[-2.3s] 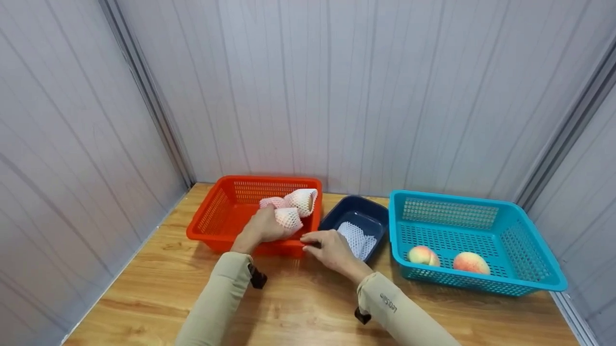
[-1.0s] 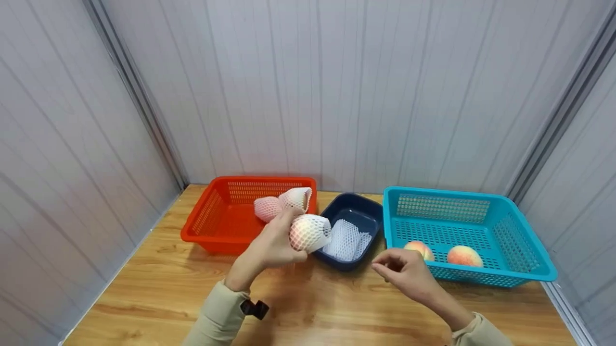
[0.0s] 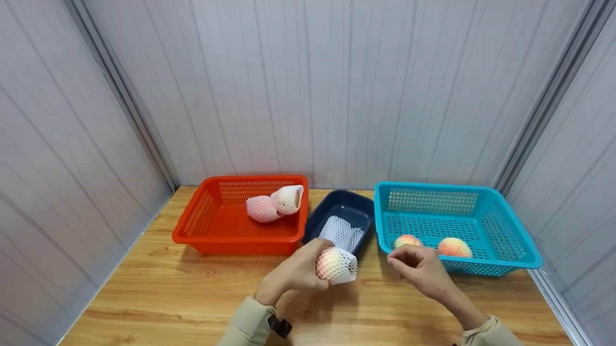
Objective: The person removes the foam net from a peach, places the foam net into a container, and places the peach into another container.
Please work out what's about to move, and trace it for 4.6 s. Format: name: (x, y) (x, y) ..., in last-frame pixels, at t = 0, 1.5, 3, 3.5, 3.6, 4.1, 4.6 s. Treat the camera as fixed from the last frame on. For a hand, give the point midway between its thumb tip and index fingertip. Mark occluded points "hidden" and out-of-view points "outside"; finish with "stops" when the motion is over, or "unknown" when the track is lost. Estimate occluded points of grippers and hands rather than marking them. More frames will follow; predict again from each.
peach: (333, 265) (349, 285) (347, 286) (347, 286) (347, 286) (349, 285) (354, 284)
white foam net: (337, 265) (347, 284) (345, 285) (345, 285) (345, 285) (349, 285) (355, 285)
left hand: (328, 264) (332, 278) (305, 280) (298, 281) (301, 279) (333, 283) (353, 289)
right hand: (384, 258) (380, 269) (381, 279) (387, 283) (388, 282) (386, 295) (378, 296)

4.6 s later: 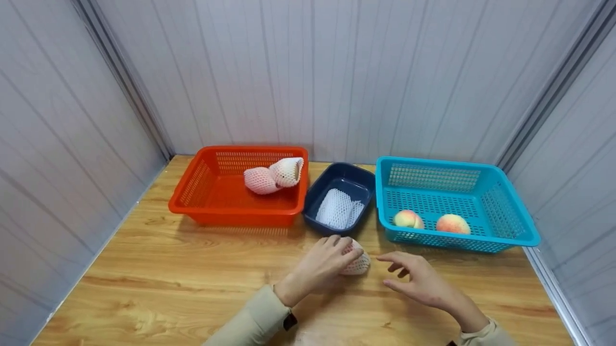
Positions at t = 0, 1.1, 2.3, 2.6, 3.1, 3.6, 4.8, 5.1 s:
peach: (352, 258) (329, 256) (349, 265) (350, 266) (356, 266) (363, 261) (382, 256) (383, 258)
white foam net: (353, 259) (332, 256) (349, 261) (352, 262) (355, 263) (357, 259) (345, 251) (341, 241)
left hand: (351, 262) (322, 257) (347, 260) (350, 260) (346, 259) (342, 263) (326, 250) (323, 243)
right hand: (376, 269) (357, 270) (350, 262) (348, 265) (356, 264) (361, 259) (379, 254) (382, 255)

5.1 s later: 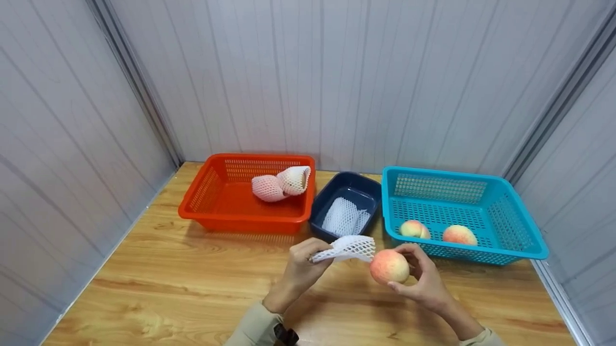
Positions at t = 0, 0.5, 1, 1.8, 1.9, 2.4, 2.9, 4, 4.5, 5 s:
peach: (389, 267) (388, 266) (387, 259) (394, 262) (394, 262) (396, 262) (398, 261) (420, 242) (428, 205) (423, 186)
white foam net: (347, 249) (347, 230) (355, 213) (351, 214) (350, 216) (346, 216) (346, 217) (347, 215) (343, 219) (343, 219)
left hand: (329, 251) (331, 235) (337, 218) (336, 214) (337, 216) (344, 229) (348, 233) (351, 225) (373, 230) (396, 234)
right hand: (388, 264) (388, 264) (387, 256) (395, 258) (395, 259) (396, 258) (400, 258) (421, 239) (428, 202) (422, 180)

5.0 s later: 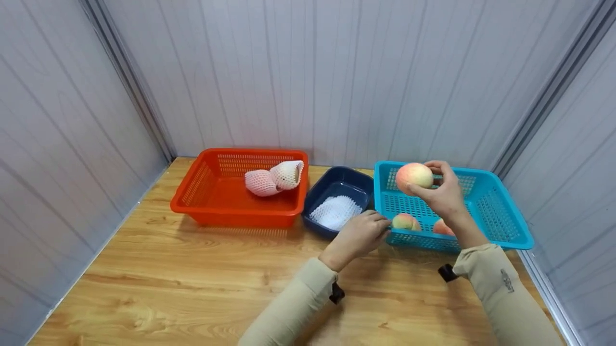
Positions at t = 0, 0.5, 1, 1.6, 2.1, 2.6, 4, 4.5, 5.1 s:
peach: (414, 179) (405, 181) (396, 193) (395, 199) (395, 203) (397, 200) (403, 200) stops
left hand: (388, 226) (388, 232) (388, 230) (389, 231) (390, 229) (391, 229) (389, 229) (347, 251) (307, 258)
right hand: (413, 173) (403, 176) (392, 185) (391, 193) (390, 197) (394, 193) (396, 203) (398, 227) (384, 244)

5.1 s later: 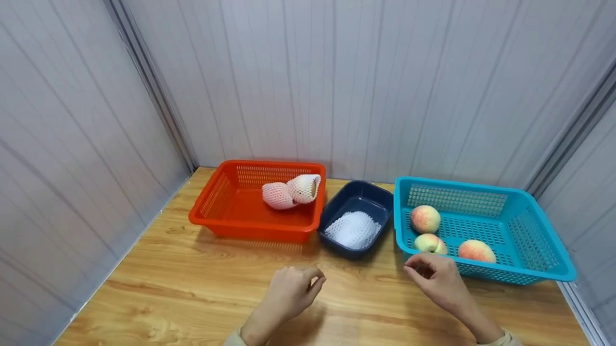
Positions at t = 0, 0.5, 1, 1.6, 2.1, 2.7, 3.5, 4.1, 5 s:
left hand: (321, 277) (296, 263) (286, 243) (281, 223) (284, 207) (300, 184) (308, 188) (306, 186) (299, 179)
right hand: (402, 266) (370, 263) (324, 245) (303, 228) stops

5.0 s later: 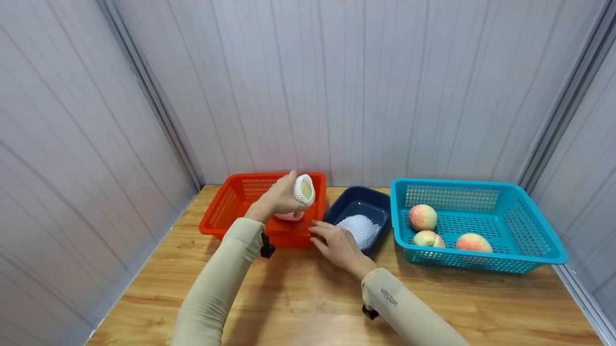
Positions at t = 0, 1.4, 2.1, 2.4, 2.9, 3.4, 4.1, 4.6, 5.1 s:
peach wrapped in white foam net: (302, 191) (327, 233) (338, 245) (342, 253) (353, 265) (356, 271) (356, 275) stops
left hand: (301, 187) (323, 233) (334, 244) (340, 253) (350, 268) (353, 274) stops
right hand: (307, 232) (398, 262) (408, 271) (409, 273) (408, 275) (408, 276) (407, 282) (408, 284) (408, 287)

